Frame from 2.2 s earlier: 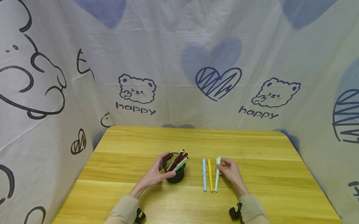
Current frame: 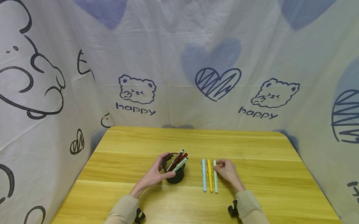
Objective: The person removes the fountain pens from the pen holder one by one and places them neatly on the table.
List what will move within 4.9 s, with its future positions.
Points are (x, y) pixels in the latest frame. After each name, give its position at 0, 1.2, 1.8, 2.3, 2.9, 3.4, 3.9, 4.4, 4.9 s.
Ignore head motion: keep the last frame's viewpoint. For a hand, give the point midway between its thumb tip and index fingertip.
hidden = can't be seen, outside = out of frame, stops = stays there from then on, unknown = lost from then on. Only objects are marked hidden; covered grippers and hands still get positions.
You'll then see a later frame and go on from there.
right hand: (212, 163) (213, 162) (196, 156) (184, 154) (182, 157) (181, 158) (182, 160) (183, 158) (188, 157)

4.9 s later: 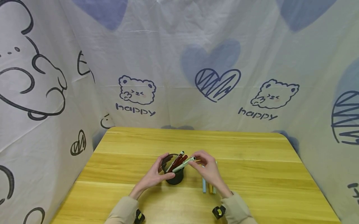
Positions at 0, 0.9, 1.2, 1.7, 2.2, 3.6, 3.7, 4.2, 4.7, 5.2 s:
light green fountain pen: (182, 166) (194, 162) (197, 161) (206, 162) (215, 166) (223, 173) (224, 173) (223, 175) stops
right hand: (188, 157) (202, 156) (206, 156) (215, 155) (222, 154) (221, 158) (221, 159) (219, 163) (219, 165) (219, 166)

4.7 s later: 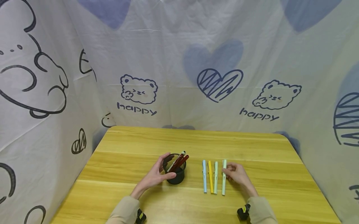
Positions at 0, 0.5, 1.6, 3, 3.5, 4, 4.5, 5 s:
right hand: (220, 166) (220, 167) (220, 167) (220, 166) (217, 159) (194, 156) (185, 154) (183, 155)

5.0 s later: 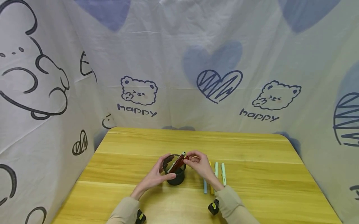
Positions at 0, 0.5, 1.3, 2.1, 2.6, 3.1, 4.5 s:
dark red fountain pen: (179, 165) (180, 165) (181, 166) (188, 164) (194, 163) (203, 162) (227, 170)
right hand: (183, 156) (182, 158) (184, 158) (192, 157) (200, 155) (210, 156) (232, 156)

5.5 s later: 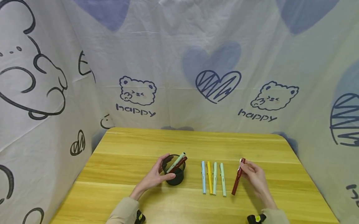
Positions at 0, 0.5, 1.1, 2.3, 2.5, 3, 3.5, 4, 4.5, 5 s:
dark red fountain pen: (238, 176) (237, 178) (234, 179) (232, 180) stops
right hand: (235, 160) (233, 161) (228, 163) stops

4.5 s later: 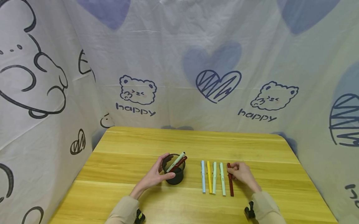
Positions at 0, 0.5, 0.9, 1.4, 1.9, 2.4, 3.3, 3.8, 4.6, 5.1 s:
dark red fountain pen: (178, 165) (178, 165) (178, 165) (178, 165) (177, 166) (177, 166) (180, 165) (185, 164) (197, 163) (209, 163)
right hand: (226, 165) (226, 164) (213, 159) (187, 154) (180, 154) (180, 153) (186, 154) (192, 155) (207, 152) (216, 156)

